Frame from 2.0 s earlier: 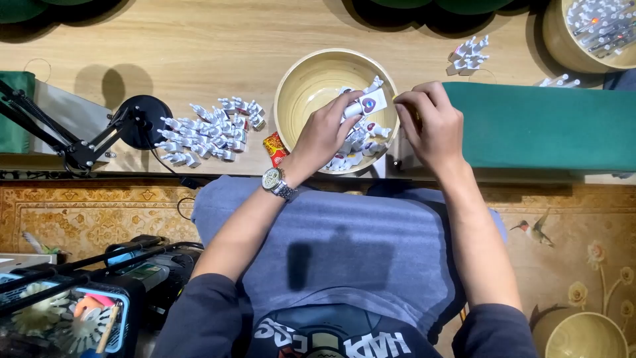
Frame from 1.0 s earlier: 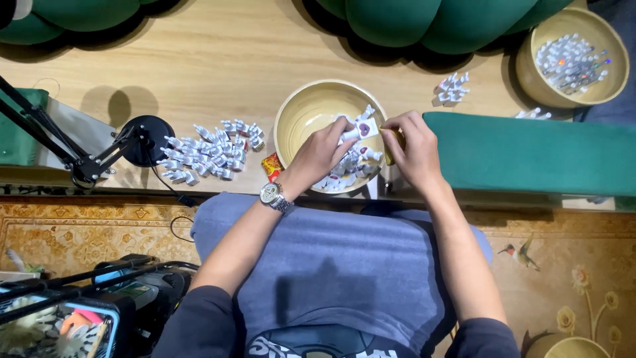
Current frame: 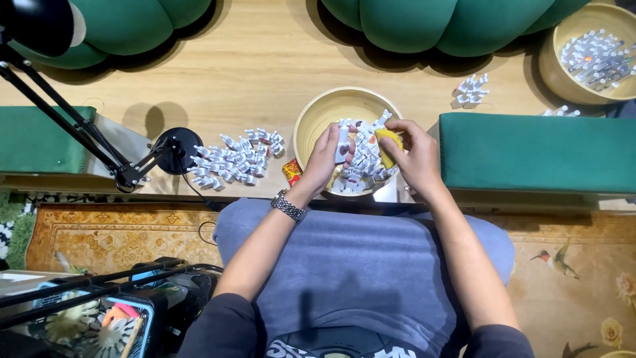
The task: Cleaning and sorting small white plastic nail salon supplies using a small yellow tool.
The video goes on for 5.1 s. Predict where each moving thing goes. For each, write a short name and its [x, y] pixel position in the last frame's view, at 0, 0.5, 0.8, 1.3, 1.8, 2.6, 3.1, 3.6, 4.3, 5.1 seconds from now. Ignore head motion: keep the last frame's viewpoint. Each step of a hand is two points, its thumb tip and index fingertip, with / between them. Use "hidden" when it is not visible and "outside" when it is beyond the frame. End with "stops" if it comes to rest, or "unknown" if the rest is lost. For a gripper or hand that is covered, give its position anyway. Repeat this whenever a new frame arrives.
yellow cleaning sponge: [389, 145] [400, 142] [395, 146] [383, 154] [401, 139] [407, 140] [393, 146] [385, 151] [406, 136] [386, 157]
white plastic bottle with heart gem: [342, 145] [367, 156] [368, 156] [364, 157] [367, 158] [372, 164] [363, 153] [367, 157] [372, 154] [369, 160]
left hand: [334, 126]/[353, 131] [366, 142]/[375, 150] [365, 141]/[375, 148] [361, 141]/[373, 149] [364, 145]/[380, 154] [373, 153]/[382, 160] [362, 145]/[377, 149] [381, 158]/[383, 151] [387, 163]/[379, 149] [381, 167]/[377, 149]
right hand: [382, 139]/[389, 124] [393, 140]/[394, 136] [386, 142]/[386, 137] [374, 152]/[370, 147] [397, 136]/[396, 132] [398, 136]/[400, 131] [388, 145]/[386, 138] [379, 150]/[379, 143] [398, 137]/[398, 129] [376, 158]/[374, 149]

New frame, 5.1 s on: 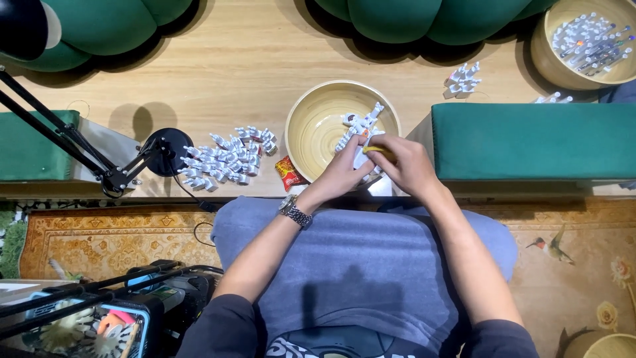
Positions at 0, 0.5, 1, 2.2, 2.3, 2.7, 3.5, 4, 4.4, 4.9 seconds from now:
yellow cleaning sponge: [379, 151] [396, 134] [405, 128] [375, 146] [395, 129] [394, 128] [372, 151] [380, 141] [399, 134] [394, 131]
white plastic bottle with heart gem: [362, 155] [366, 153] [366, 154] [367, 147] [369, 147] [373, 147] [361, 158] [365, 154] [368, 152] [363, 143]
left hand: [374, 162]/[369, 144] [378, 162]/[373, 147] [380, 160]/[380, 152] [372, 159]/[380, 147] [372, 155]/[379, 152] [374, 156]/[378, 152] [375, 166]/[368, 148] [375, 163]/[367, 146] [380, 159]/[368, 145] [373, 150]/[363, 138]
right hand: [369, 153]/[366, 143] [389, 135]/[389, 128] [399, 127]/[400, 121] [371, 145]/[371, 140] [391, 128]/[391, 122] [393, 129]/[392, 125] [368, 153]/[368, 144] [375, 145]/[375, 140] [391, 129]/[392, 125] [389, 130]/[388, 128]

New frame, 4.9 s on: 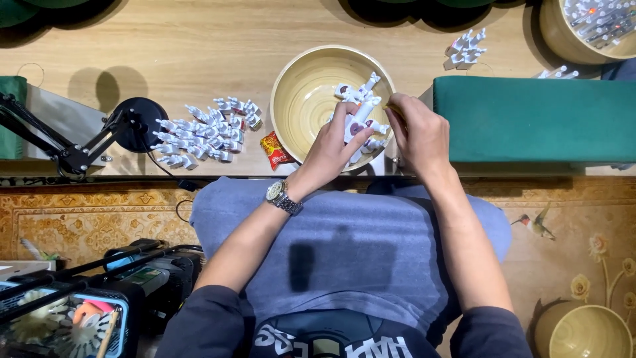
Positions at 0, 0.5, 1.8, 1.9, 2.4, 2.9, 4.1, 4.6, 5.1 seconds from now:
yellow cleaning sponge: [395, 109] [380, 125] [367, 133] [363, 138] [362, 138] [358, 136] [365, 135] [380, 134] [394, 137]
white plastic bottle with heart gem: [359, 122] [358, 122] [356, 124] [353, 119] [350, 118] [265, 81] hidden hidden [252, 111]
left hand: [370, 131]/[359, 116] [365, 130]/[366, 115] [348, 112]/[367, 116] [344, 109]/[363, 112] [342, 108]/[357, 109] [277, 84]/[274, 83] [255, 120]/[258, 121] [272, 116]/[275, 107] [336, 140]/[334, 136]
right hand: [388, 108]/[388, 105] [373, 124]/[374, 116] [362, 135]/[357, 127] [359, 137]/[353, 131] [358, 138]/[350, 132] [352, 137]/[345, 130] [357, 136]/[356, 127] [370, 136]/[371, 126] [385, 140]/[389, 130]

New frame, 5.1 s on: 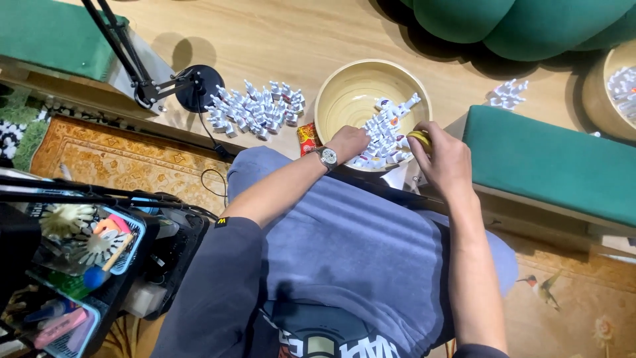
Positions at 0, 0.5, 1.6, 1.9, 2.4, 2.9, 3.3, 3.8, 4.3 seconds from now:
yellow cleaning sponge: [419, 138] [428, 112] [427, 88] [419, 87] [437, 83] [405, 103] [395, 100] [418, 97] [411, 103]
white plastic bottle with round iridescent gem: hidden [389, 109] [382, 72] [389, 90] [393, 86] [388, 101] [397, 97] [394, 95] [389, 87]
left hand: [363, 147]/[363, 143] [380, 98]/[382, 103] [362, 60]/[373, 68] [373, 77]/[382, 85] [377, 79]/[380, 84] [391, 97]/[391, 104] [386, 86]/[386, 93] [385, 83]/[384, 92] [377, 69]/[377, 80]
right hand: [411, 140]/[417, 131] [426, 111]/[426, 103] [422, 86]/[424, 75] [415, 83]/[417, 76] [429, 82]/[433, 71] [400, 103]/[398, 95] [393, 114]/[392, 111] [417, 100]/[416, 88] [413, 106]/[408, 102]

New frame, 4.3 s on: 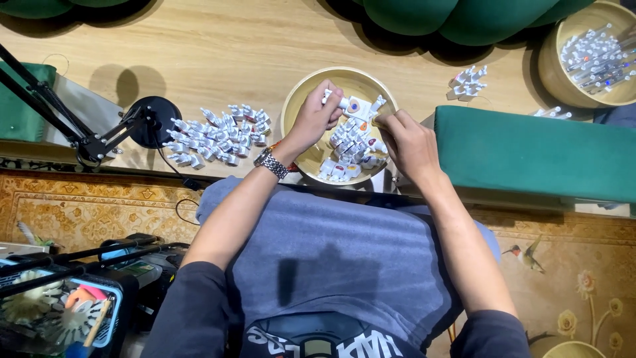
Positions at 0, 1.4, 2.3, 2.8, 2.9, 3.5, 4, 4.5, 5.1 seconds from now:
yellow cleaning sponge: [379, 121] [371, 124] [392, 117] [363, 127] [363, 127] [362, 131] [376, 126] [392, 120] [389, 125]
white plastic bottle with round iridescent gem: [354, 106] [353, 108] [359, 118] [355, 115] [356, 116] [362, 114] [362, 116] [365, 119] [367, 105]
left hand: [339, 90]/[340, 100] [340, 90]/[342, 100] [348, 100]/[347, 111] [344, 99]/[344, 109] [344, 98]/[344, 109] [347, 102]/[348, 110] [344, 107]/[349, 111] [350, 110]/[355, 115] [345, 104]/[350, 106]
right hand: [381, 125]/[376, 121] [379, 128]/[371, 126] [391, 117]/[387, 110] [367, 135]/[360, 130] [366, 135]/[360, 128] [363, 137]/[357, 127] [362, 134]/[357, 134] [388, 117]/[386, 108] [391, 129]/[390, 123]

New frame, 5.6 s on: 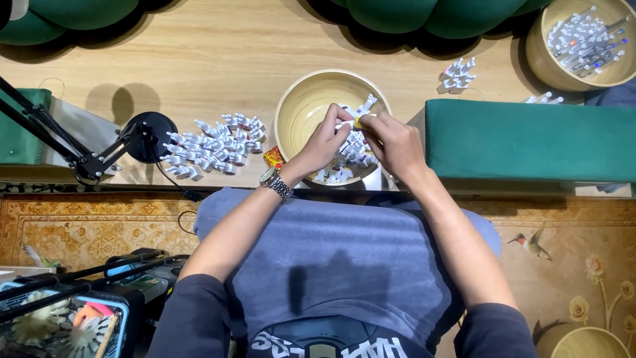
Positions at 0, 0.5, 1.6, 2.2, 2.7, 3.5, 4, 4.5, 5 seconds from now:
yellow cleaning sponge: [362, 122] [386, 117] [382, 105] [381, 110] [388, 116] [380, 124] [368, 126] [379, 118] [370, 144]
white plastic bottle with round iridescent gem: [351, 124] [359, 120] [357, 110] [356, 105] [369, 127] [361, 128] [356, 125] [360, 118] [359, 145]
left hand: [347, 126]/[348, 120] [347, 122]/[350, 115] [339, 113]/[343, 110] [337, 111]/[341, 107] [357, 132]/[358, 121] [357, 135]/[359, 135] [355, 132]/[356, 130] [354, 127]/[353, 129] [364, 147]/[365, 144]
right hand: [363, 132]/[358, 123] [383, 115]/[379, 107] [392, 109]/[384, 107] [385, 113]/[382, 107] [387, 114]/[379, 110] [374, 123]/[371, 112] [369, 131]/[369, 124] [379, 121]/[378, 116] [366, 147]/[367, 136]

